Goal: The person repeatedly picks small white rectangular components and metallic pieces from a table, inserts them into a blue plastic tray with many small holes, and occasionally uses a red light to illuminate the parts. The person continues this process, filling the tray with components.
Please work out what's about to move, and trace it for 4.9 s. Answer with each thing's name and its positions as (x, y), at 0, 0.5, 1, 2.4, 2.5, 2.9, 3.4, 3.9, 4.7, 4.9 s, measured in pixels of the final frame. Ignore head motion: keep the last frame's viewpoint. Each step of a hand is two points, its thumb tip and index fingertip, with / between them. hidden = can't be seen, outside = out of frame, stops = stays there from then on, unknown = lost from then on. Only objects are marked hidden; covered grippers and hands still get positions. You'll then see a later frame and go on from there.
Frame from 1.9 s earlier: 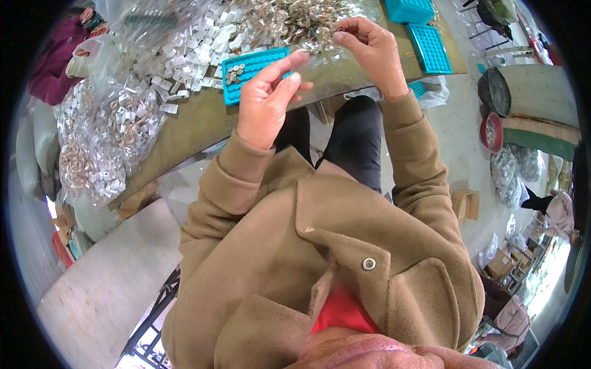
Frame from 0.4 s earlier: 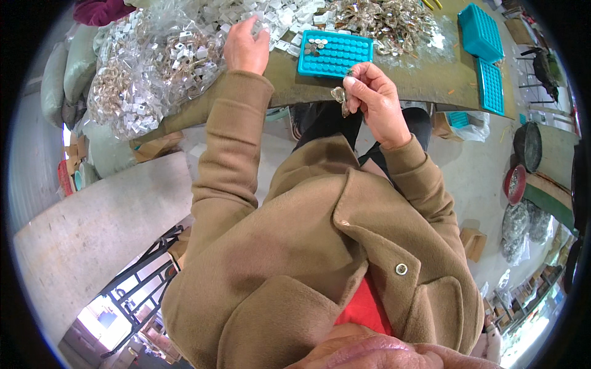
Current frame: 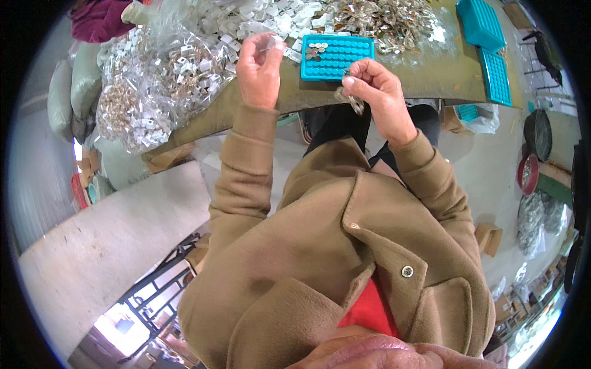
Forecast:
coiled copper LED wire with circuit board: (351, 100) (365, 110) (355, 116) (361, 96) (356, 99) (345, 107) (331, 107) (331, 99) (327, 110) (325, 110)
white hinged plastic battery case: (274, 43) (321, 64) (330, 62) (322, 76) (320, 74) (316, 75) (306, 72) (304, 67) (313, 73) (312, 68)
left hand: (281, 42)/(275, 36) (332, 77)/(323, 58) (329, 79)/(326, 60) (307, 75)/(320, 73) (307, 74)/(322, 75) (316, 86)/(324, 81) (303, 83)/(312, 78) (300, 78)/(308, 72) (313, 88)/(317, 77) (313, 83)/(316, 74)
right hand: (347, 80)/(351, 81) (350, 78)/(348, 78) (349, 81)/(345, 82) (344, 90)/(346, 86) (350, 88)/(352, 84) (351, 49)/(349, 44) (336, 45)/(334, 44) (327, 52)/(324, 46) (323, 84)/(323, 79) (320, 77)/(322, 74)

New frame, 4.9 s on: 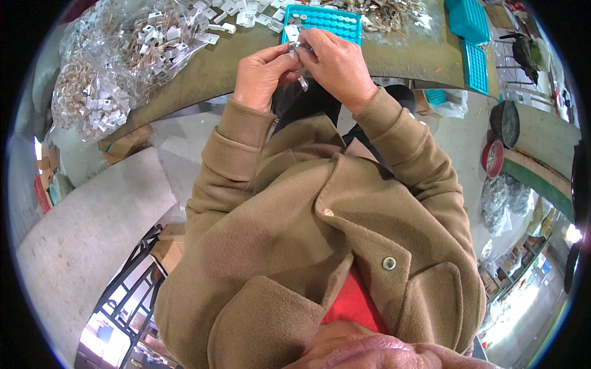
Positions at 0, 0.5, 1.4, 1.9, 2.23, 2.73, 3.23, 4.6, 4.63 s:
coiled copper LED wire with circuit board: (303, 83) (305, 84) (306, 81) (315, 85) (315, 82) (338, 92) (348, 104) (336, 113) (335, 116)
white hinged plastic battery case: (293, 39) (292, 42) (285, 40) (306, 42) (310, 43) (330, 46) (341, 64) (348, 80) (348, 80)
silver button battery: hidden hidden hidden (307, 50) (310, 54) (325, 63) (340, 72) hidden hidden
left hand: (293, 54)/(296, 45) (292, 55)/(294, 47) (282, 49)/(290, 48) (304, 56)/(308, 51) (312, 59)/(312, 48) (322, 61)/(332, 58) (323, 63)/(334, 65) (345, 74)/(355, 84) (346, 75)/(355, 84)
right hand: (303, 48)/(306, 45) (304, 51)/(303, 46) (309, 28)/(310, 22) (316, 49)/(316, 43) (321, 56)/(323, 50) (333, 49)/(324, 60) (346, 57)/(328, 56) (377, 75)/(386, 62) (376, 76)/(386, 62)

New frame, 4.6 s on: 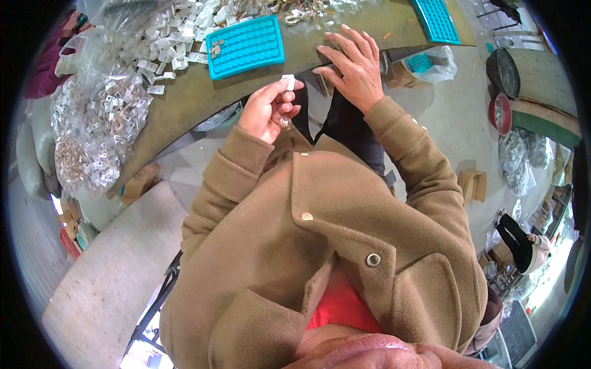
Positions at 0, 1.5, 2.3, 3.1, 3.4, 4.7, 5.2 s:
coiled copper LED wire with circuit board: (285, 123) (283, 118) (282, 118) (287, 101) hidden (255, 117) (234, 134)
coiled copper LED wire with circuit board: hidden hidden hidden hidden (269, 37) (263, 68) (252, 97)
left hand: (283, 79)/(298, 84) (271, 77)/(284, 78) (281, 75)/(286, 79) (276, 51)/(282, 51) (257, 38)/(265, 35) (256, 76)/(258, 73) (239, 87)/(241, 83)
right hand: (318, 68)/(323, 49) (293, 75)/(291, 70) (293, 73)/(293, 70) (307, 11)/(310, 10) (283, 47)/(285, 42) (264, 70)/(264, 67) (264, 61)/(264, 59)

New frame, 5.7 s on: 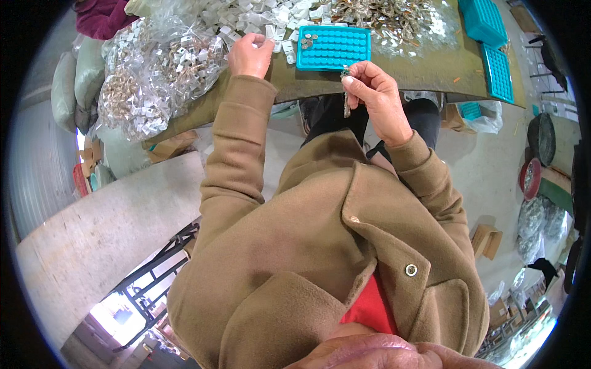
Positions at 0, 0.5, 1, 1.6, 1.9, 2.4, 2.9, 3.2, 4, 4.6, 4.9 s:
coiled copper LED wire with circuit board: (307, 117) (309, 109) (316, 109) (324, 115) (320, 115) (314, 115) (304, 139) (298, 125) (297, 110) stops
coiled copper LED wire with circuit board: (347, 100) (352, 102) (336, 117) (343, 116) (341, 112) (344, 102) (327, 123) (323, 90) (317, 91) (309, 88) (309, 88)
white hinged plastic battery case: hidden (306, 56) (321, 57) (329, 58) (329, 57) (314, 68) (309, 71) (290, 70) (294, 64) (293, 62) (292, 58)
left hand: (271, 39)/(259, 38) (297, 64)/(304, 57) (320, 75)/(319, 60) (325, 78)/(325, 63) (329, 81)/(328, 65) (312, 73)/(316, 69) (292, 71)/(306, 69) (283, 76)/(292, 70) (291, 72)/(299, 69) stops
right hand: (347, 78)/(349, 81) (340, 68)/(340, 68) (340, 78)/(334, 78) (336, 82)/(336, 82) (337, 78)/(335, 75) (337, 82)/(336, 71) (329, 86)/(334, 78) (329, 64)/(331, 59) (313, 46)/(310, 40) (298, 68)/(301, 59) (302, 72)/(300, 68)

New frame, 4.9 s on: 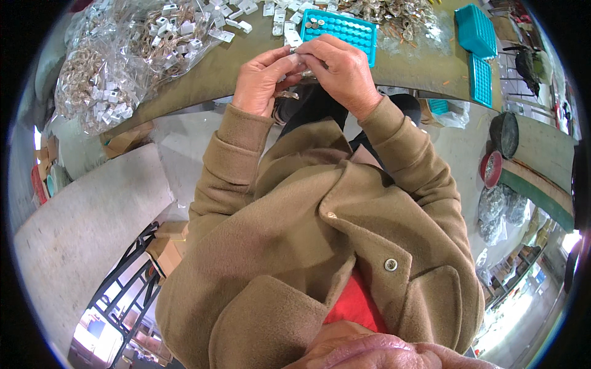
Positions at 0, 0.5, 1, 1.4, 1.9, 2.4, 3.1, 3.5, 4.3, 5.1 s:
coiled copper LED wire with circuit board: (288, 95) (295, 92) (301, 96) (308, 101) (318, 107) (330, 121) hidden hidden hidden (353, 126)
white hinged plastic battery case: (283, 76) (286, 74) (291, 77) (299, 83) (310, 92) (313, 94) (319, 105) (333, 110) (339, 104) (341, 108)
coiled copper LED wire with circuit board: (307, 75) (311, 79) (323, 79) (324, 79) (339, 100) (344, 94) (348, 104) (348, 111) (349, 123) (359, 124)
white hinged plastic battery case: (293, 40) (296, 43) (304, 43) (310, 45) (327, 53) (336, 64) (339, 76) (350, 92) (356, 85) (358, 83)
silver button battery: hidden hidden (314, 40) (312, 56) (324, 61) (333, 73) hidden hidden hidden hidden
left hand: (294, 57)/(296, 49) (293, 48)/(300, 50) (302, 54)/(309, 50) (312, 59)/(316, 53) (322, 68)/(328, 61) (320, 67)/(329, 65) (328, 70)/(337, 77) (344, 87)/(350, 90) (349, 78)/(363, 86) (353, 77)/(363, 86)
right hand: (307, 56)/(305, 52) (325, 19)/(320, 13) (320, 41)/(321, 35) (325, 54)/(322, 51) (333, 55)/(330, 55) (343, 60)/(326, 58) (345, 85)/(340, 70) (359, 99)/(364, 80) (386, 85)/(389, 78) (367, 84)/(366, 79)

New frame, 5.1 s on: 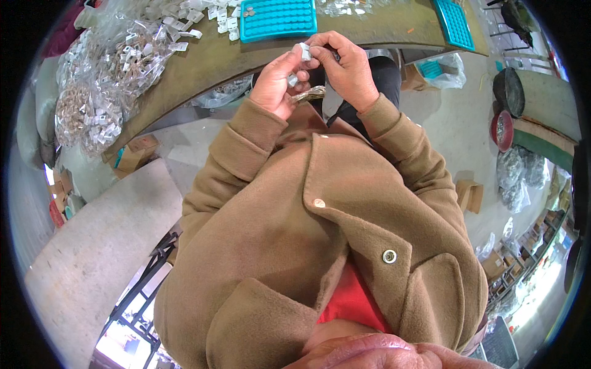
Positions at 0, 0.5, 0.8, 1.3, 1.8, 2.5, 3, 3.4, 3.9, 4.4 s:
coiled copper LED wire with circuit board: (309, 95) (296, 93) (292, 88) (284, 71) (275, 70) (240, 109) (241, 112) hidden hidden hidden
white hinged plastic battery case: (292, 80) (281, 80) (271, 73) (258, 63) (250, 55) hidden hidden hidden hidden hidden
coiled copper LED wire with circuit board: (315, 91) (304, 90) (300, 83) (289, 68) (281, 64) hidden hidden hidden hidden hidden
white hinged plastic battery case: (304, 52) (296, 51) (295, 47) (260, 47) (250, 38) (232, 36) (220, 35) (227, 38) (235, 42) (244, 46)
coiled copper LED wire with circuit board: hidden hidden hidden hidden outside (242, 5) (244, 17) (265, 63) (268, 60) (280, 53)
left hand: (294, 47)/(310, 53) (287, 46)/(297, 54) (294, 46)/(297, 54) (254, 34)/(270, 37) (245, 24)/(256, 28) (228, 10)/outside (238, 21)/(239, 21) (258, 32)/(258, 32) (265, 35)/(263, 31) (268, 37)/(265, 38)
right hand: (314, 50)/(313, 46) (310, 49)/(309, 46) (307, 48)/(304, 45) outside outside outside (244, 7)/outside (258, 19)/(265, 22) (270, 23)/(270, 20) (273, 25)/(274, 26)

